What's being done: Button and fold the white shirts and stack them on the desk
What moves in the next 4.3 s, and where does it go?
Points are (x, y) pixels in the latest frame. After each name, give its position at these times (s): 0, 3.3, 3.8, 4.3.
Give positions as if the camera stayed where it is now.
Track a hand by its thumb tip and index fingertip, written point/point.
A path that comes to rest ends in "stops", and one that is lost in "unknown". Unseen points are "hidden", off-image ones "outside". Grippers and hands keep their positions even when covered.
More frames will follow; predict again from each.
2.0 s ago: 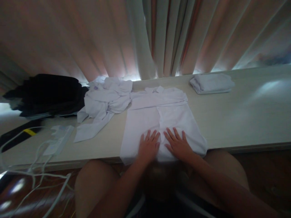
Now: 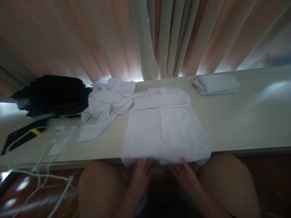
white collared shirt: (164, 127) (167, 116) (166, 121) (160, 125)
left hand: (144, 160)/(146, 157) (139, 93)/(137, 95) (143, 97)/(140, 98) unknown
right hand: (182, 158)/(177, 157) (194, 87)/(192, 87) (188, 88)/(190, 90) (180, 109)/(180, 103)

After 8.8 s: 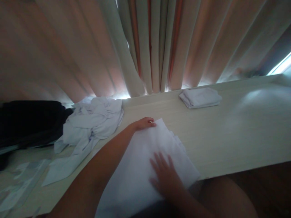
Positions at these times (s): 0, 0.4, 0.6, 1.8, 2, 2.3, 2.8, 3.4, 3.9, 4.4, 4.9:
white collared shirt: (147, 167) (147, 168) (147, 169) (146, 169) (146, 168) (149, 168) (144, 170) (150, 157) (149, 160) (150, 158) (150, 165)
left hand: (156, 125)/(154, 127) (153, 134)/(151, 133) (152, 134)/(150, 134) (141, 135)/(141, 133) (143, 133)/(142, 130) (142, 132)/(140, 129) (112, 161)/(112, 150) (138, 169)/(137, 154) (116, 173)/(116, 160) (106, 148)/(106, 147) unknown
right hand: (152, 179)/(150, 161) (151, 179)/(150, 161) (151, 179)/(150, 160) (165, 129)/(166, 130) (166, 127)/(167, 129) (171, 126)/(171, 124) (162, 160)/(161, 147) (162, 165)/(160, 151) (176, 165)/(175, 151) (123, 199)/(115, 185) (119, 211)/(112, 195)

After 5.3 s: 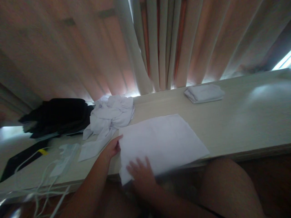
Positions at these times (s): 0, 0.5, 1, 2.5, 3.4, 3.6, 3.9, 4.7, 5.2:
white collared shirt: (159, 145) (174, 139) (182, 141) (189, 144) (161, 152) (161, 153) (161, 150) (161, 152) (164, 160)
left hand: (125, 135)/(124, 137) (153, 109)/(152, 112) (186, 118)/(184, 119) (187, 140)/(180, 128) (156, 145)/(153, 135) (156, 146)/(154, 136) (154, 163)/(153, 150) (140, 167)/(147, 151) (139, 164)/(149, 155)
right hand: (131, 178)/(126, 169) (170, 153)/(165, 146) (198, 150)/(190, 147) (188, 135)/(193, 127) (144, 132)/(142, 125) (146, 131)/(144, 123) (159, 132)/(154, 125) (185, 164)/(172, 150) (180, 163)/(170, 157)

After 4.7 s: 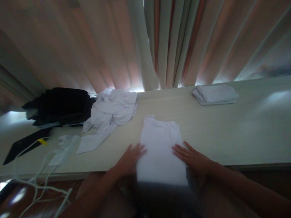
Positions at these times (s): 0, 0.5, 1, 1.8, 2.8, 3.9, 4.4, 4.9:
white collared shirt: (161, 154) (164, 161) (170, 146) (167, 140) (169, 139) (225, 106) (219, 94) (215, 86)
left hand: (138, 167)/(147, 152) (138, 164)/(149, 156) (146, 149)/(148, 150) (157, 145)/(160, 137) (159, 141)/(156, 131) (157, 134)/(155, 129) stops
right hand: (187, 170)/(174, 154) (182, 168)/(171, 160) (187, 146)/(181, 145) (171, 146)/(169, 136) (176, 163)/(174, 165) (229, 112)/(229, 105) unknown

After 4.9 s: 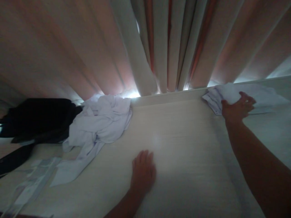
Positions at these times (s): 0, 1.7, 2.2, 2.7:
white collared shirt: (246, 95) (269, 115) stops
crumpled white shirt: (98, 123) (108, 149) (116, 146) (115, 147)
left hand: (151, 164)/(152, 154) outside (103, 173)/(103, 164) (94, 170)/(100, 159)

